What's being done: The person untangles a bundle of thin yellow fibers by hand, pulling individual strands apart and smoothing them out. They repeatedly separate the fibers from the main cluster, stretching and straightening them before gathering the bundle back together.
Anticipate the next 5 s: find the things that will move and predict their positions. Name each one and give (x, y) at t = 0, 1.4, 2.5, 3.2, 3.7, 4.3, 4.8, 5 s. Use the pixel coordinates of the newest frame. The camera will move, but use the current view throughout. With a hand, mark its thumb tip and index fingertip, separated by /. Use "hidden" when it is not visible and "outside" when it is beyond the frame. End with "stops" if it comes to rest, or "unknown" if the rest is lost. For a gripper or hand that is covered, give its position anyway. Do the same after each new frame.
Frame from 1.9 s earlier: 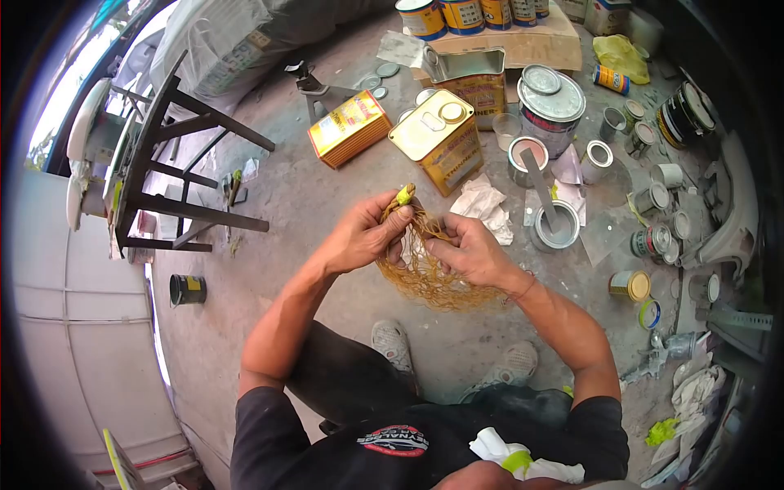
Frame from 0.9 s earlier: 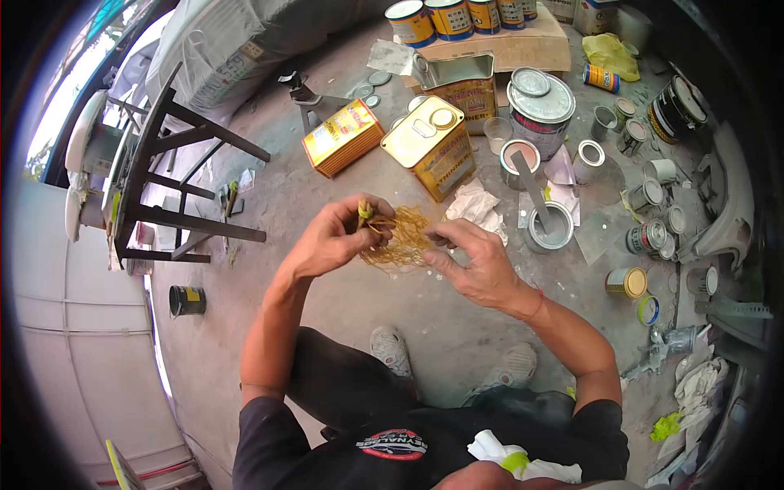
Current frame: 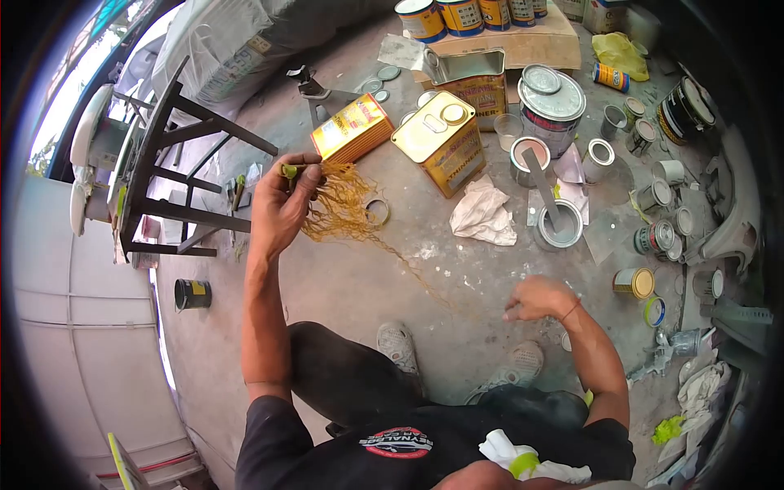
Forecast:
bundle of yellow fibers with taped end: (334, 203) (345, 223) (297, 207) (437, 240) (440, 251) (358, 211) (355, 250) (348, 242)
left hand: (316, 166)/(320, 163) (336, 171)/(333, 178) (241, 180)/(239, 183) (429, 235)/(436, 219) (432, 233)/(430, 225) (292, 150)/(297, 156) (331, 173)/(323, 171) (324, 181)/(315, 181)
right hand: (509, 316)/(513, 307) (469, 289)/(463, 272) (524, 347)/(525, 337) (436, 270)/(437, 265) (431, 280)/(454, 275) (456, 292)/(456, 285) (483, 352)/(470, 349) (455, 303)/(453, 292)

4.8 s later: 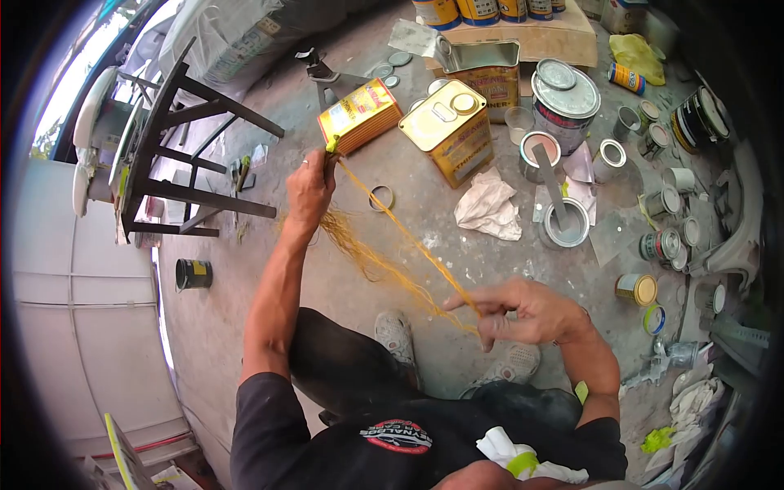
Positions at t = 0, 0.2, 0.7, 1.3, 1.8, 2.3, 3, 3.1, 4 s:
bundle of yellow fibers with taped end: (355, 239) (348, 230) (351, 238) (359, 229) (472, 245) (451, 275) (399, 264) (399, 299) (479, 285)
left hand: (335, 158)/(327, 156) (328, 165)/(318, 165) (349, 157)/(338, 156) (321, 154)/(315, 156) (482, 270)/(482, 242) (429, 320)/(421, 315) (422, 240)/(423, 216) (444, 253)/(446, 229) (483, 255)/(491, 264)
right hand: (480, 353)/(467, 348) (454, 300)/(453, 289) (469, 342)/(441, 321) (465, 290)/(448, 284) (502, 223)/(484, 223) (553, 210)/(543, 207) (447, 264)/(465, 214) (441, 271)/(455, 236) (528, 242)/(534, 222)

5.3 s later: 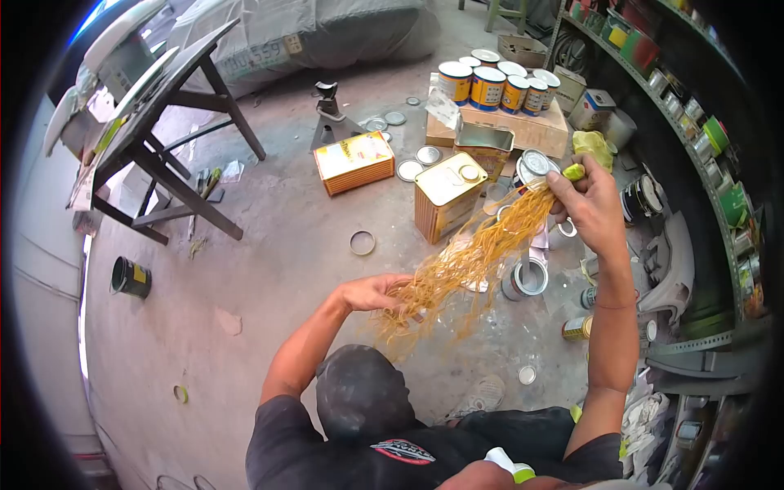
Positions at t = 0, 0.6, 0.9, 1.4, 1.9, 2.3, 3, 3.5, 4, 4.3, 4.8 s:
bundle of yellow fibers with taped end: (478, 251) (398, 245) (397, 228) (353, 269) (356, 228) (365, 288) (331, 315) (230, 377) (328, 280) (347, 321) (276, 311)
left hand: (403, 309)/(429, 287) (381, 241)/(378, 230) (395, 255)/(396, 256) (352, 239)/(355, 221) (347, 223)/(343, 205) (363, 277)/(361, 270) (315, 282)/(321, 279) (147, 360)/(149, 363) (316, 285)/(317, 282) (343, 298)/(340, 298) (204, 280)/(209, 290)
right hand: (552, 173)/(559, 174) (376, 215)/(387, 195) (401, 213)/(405, 203) (347, 221)/(348, 207) (360, 242)/(363, 231) (373, 277)/(370, 270) (349, 286)/(342, 288) (423, 331)/(429, 336) (360, 278)/(355, 260) (348, 305)/(347, 303) (408, 346)/(410, 348)

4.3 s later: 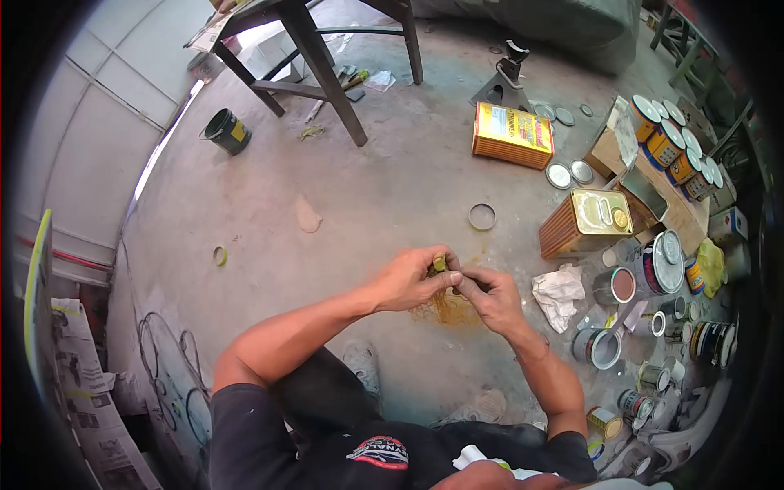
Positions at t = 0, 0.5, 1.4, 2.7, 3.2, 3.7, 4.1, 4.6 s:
bundle of yellow fibers with taped end: (446, 300) (375, 246) (465, 309) (452, 288) (313, 231) (459, 295) (466, 291) (454, 291)
left hand: (459, 277)/(453, 273) (309, 171)/(308, 182) (470, 280)/(470, 270) (453, 225)/(455, 221) (296, 179)/(298, 186) (472, 257)/(470, 255) (472, 273)/(471, 262) (469, 264)/(463, 252)
right hand: (456, 284)/(454, 280) (485, 359)/(485, 360) (476, 293)/(477, 285) (473, 284)/(469, 276) (600, 344)/(596, 345) (469, 282)/(460, 265) (498, 271)/(482, 268) (476, 273)/(472, 267)

